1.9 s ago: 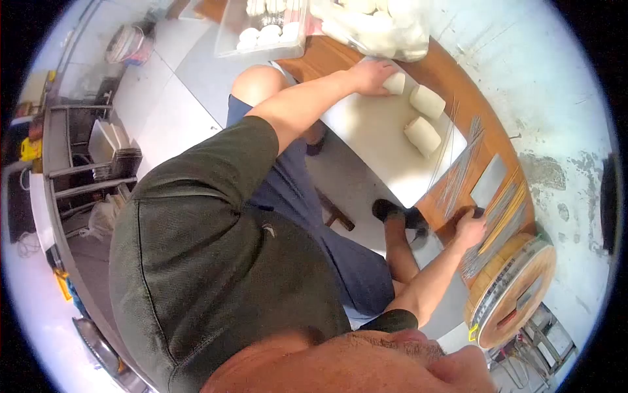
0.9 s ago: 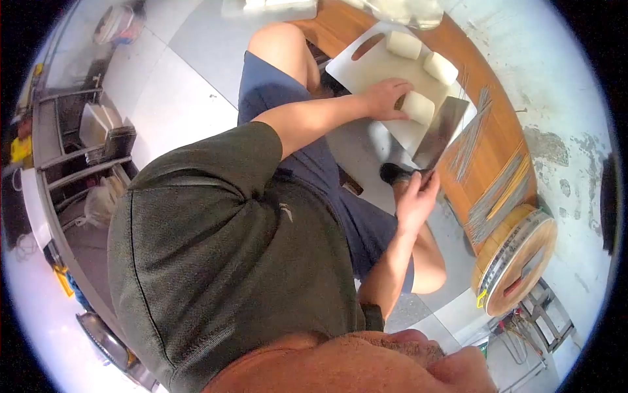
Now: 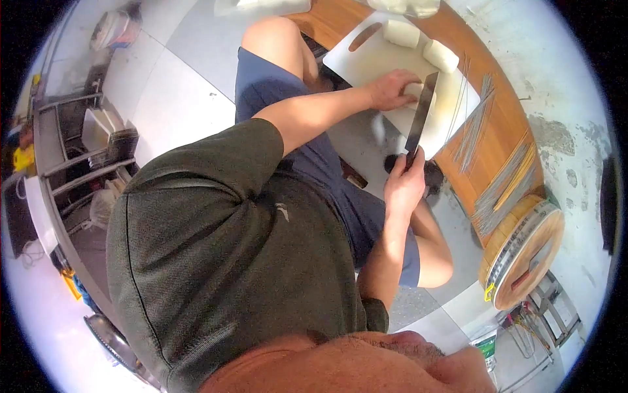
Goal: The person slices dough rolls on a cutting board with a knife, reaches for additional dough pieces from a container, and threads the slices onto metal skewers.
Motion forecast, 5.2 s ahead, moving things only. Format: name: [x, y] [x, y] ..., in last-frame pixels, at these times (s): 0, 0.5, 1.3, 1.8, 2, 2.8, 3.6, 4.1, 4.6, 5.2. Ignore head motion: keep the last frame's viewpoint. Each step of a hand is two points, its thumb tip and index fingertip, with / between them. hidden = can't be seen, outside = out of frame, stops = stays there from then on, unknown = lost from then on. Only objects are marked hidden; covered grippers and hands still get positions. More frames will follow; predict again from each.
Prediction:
steel cleaver with dark handle: [421, 116] [421, 114] [422, 114] [422, 112] [422, 112] [423, 107] [420, 113] [422, 105] stops
right hand: [406, 157]/[418, 147] [405, 155]/[418, 146] [406, 156]/[419, 147] [405, 156]/[418, 147] [406, 156]/[419, 148] [407, 150]/[423, 142] [407, 153]/[422, 146] [409, 140]/[425, 133] [411, 136]/[425, 129] [410, 141]/[423, 135]

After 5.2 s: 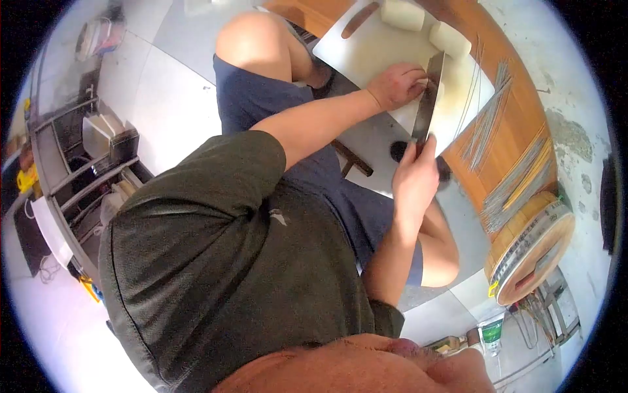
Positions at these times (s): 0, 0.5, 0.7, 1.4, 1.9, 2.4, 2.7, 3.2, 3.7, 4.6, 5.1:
steel cleaver with dark handle: [428, 100] [424, 109] [427, 92] [424, 124] [442, 124] [440, 122] [439, 121] [439, 121] [440, 120] [442, 105] [440, 102]
left hand: [422, 88]/[425, 76] [421, 90]/[424, 79] [424, 88]/[427, 76] [421, 93]/[425, 71] [428, 108]/[437, 78] [430, 105]/[438, 79] [431, 104]/[438, 83] [432, 104]/[439, 84] [431, 101]/[438, 84] stops
right hand: [413, 148]/[428, 138] [408, 151]/[423, 142] [413, 133]/[428, 126] [404, 173]/[421, 163] [421, 172]/[438, 163] [421, 172]/[437, 162] [420, 172]/[438, 162] [419, 170]/[436, 160] [420, 169]/[439, 159] [427, 150]/[440, 147] [426, 147]/[443, 139]

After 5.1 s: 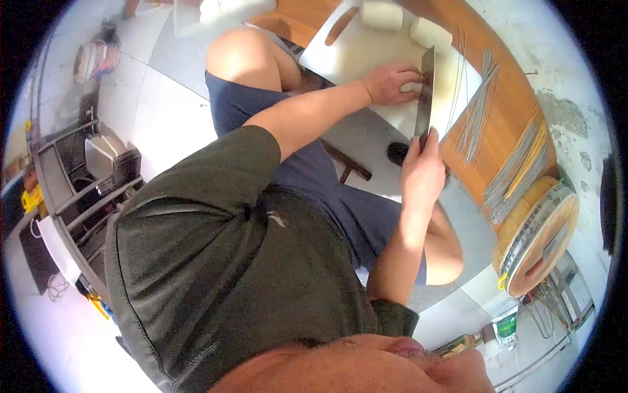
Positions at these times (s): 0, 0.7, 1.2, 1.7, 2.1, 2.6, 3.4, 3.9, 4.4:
steel cleaver with dark handle: [425, 96] [423, 84] [418, 138] [405, 113] [401, 113] [401, 112] [401, 113] [400, 113] [401, 103]
left hand: [418, 94]/[421, 80] [417, 97]/[422, 82] [415, 97]/[421, 69] [398, 87]/[400, 75] stops
right hand: [416, 142]/[432, 133] [416, 124]/[428, 115] [402, 185]/[418, 175] [389, 164]/[407, 152] [384, 164]/[403, 152] [384, 165]/[403, 152] [385, 167]/[404, 155] [385, 168]/[404, 155] [386, 154]/[406, 141]

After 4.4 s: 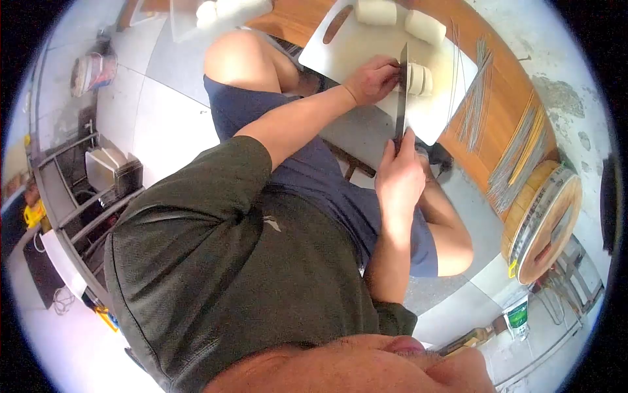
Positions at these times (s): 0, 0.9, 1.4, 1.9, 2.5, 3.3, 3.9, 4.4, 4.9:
steel cleaver with dark handle: [402, 93] [402, 91] [401, 77] [401, 76] [399, 92] [501, 132] stops
white dough roll: [416, 79] [416, 80] [415, 78] [414, 78] [416, 79] [413, 79] [421, 83] [451, 73] [442, 67]
left hand: [396, 82]/[398, 71] [396, 81]/[397, 68] [394, 78]/[398, 66] [395, 79]/[397, 66] [396, 79]/[397, 67] [400, 76]/[400, 59] [423, 101]/[422, 66] [450, 89]/[455, 62] [430, 41]/[445, 20]
right hand: [391, 144]/[410, 131] [392, 140]/[408, 130] [391, 126]/[409, 115] [393, 122]/[408, 116] [389, 133]/[406, 124] [491, 160]/[488, 161] [495, 154]/[489, 154] stops

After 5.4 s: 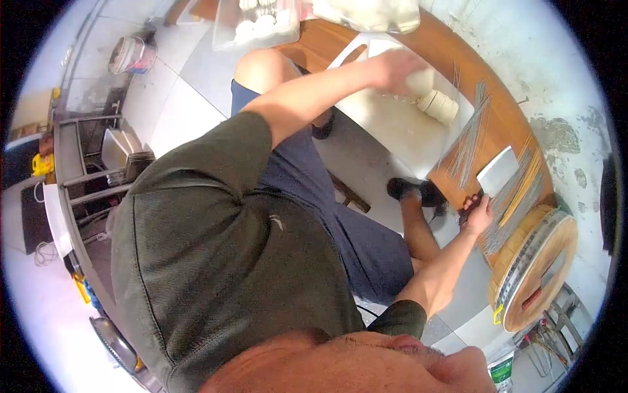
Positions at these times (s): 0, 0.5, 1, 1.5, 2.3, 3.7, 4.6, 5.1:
steel cleaver with dark handle: [496, 175] [471, 146] [389, 124] [385, 124] stops
white dough roll: [418, 81] [391, 110] [389, 111] [391, 113] [388, 110] [388, 110] [395, 112] [396, 111]
left hand: [408, 90]/[424, 66] [382, 121]/[386, 95] [383, 115]/[388, 102] [382, 114]/[388, 101] [375, 91]/[379, 85] [362, 73]/[369, 79] [387, 109]/[388, 101] [387, 109]/[388, 101]
right hand: [487, 194]/[480, 196] [442, 186]/[460, 179] [374, 173]/[392, 157] [369, 171]/[387, 155] stops

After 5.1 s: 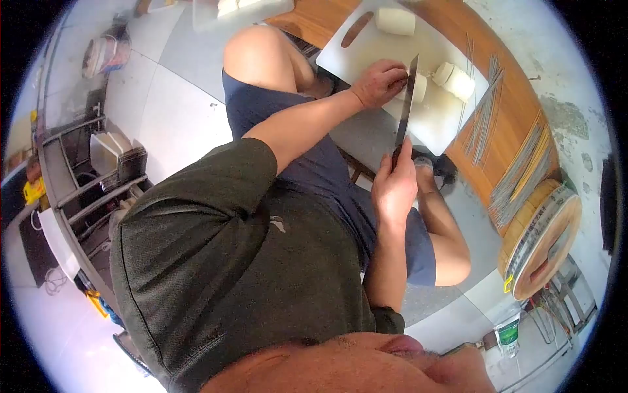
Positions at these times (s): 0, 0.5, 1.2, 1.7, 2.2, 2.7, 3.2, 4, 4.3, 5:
steel cleaver with dark handle: [406, 102] [407, 102] [408, 106] [407, 107] [407, 90] [407, 87] [405, 103] [404, 101] [403, 98] [425, 105]
left hand: [403, 84]/[405, 76] [403, 83]/[406, 76] [390, 64]/[393, 61] [405, 83]/[404, 74] [405, 83]/[404, 76] [404, 83]/[404, 76] [405, 83]/[403, 75] [404, 83]/[404, 74] [404, 84]/[404, 71] [416, 93]/[417, 79]
right hand: [390, 155]/[409, 137] [390, 156]/[409, 136] [390, 156]/[409, 139] [391, 156]/[411, 139] [395, 136]/[413, 118] [394, 132]/[414, 114] [392, 150]/[410, 133] [391, 145]/[406, 133] [392, 142]/[409, 126] [412, 157]/[430, 141]

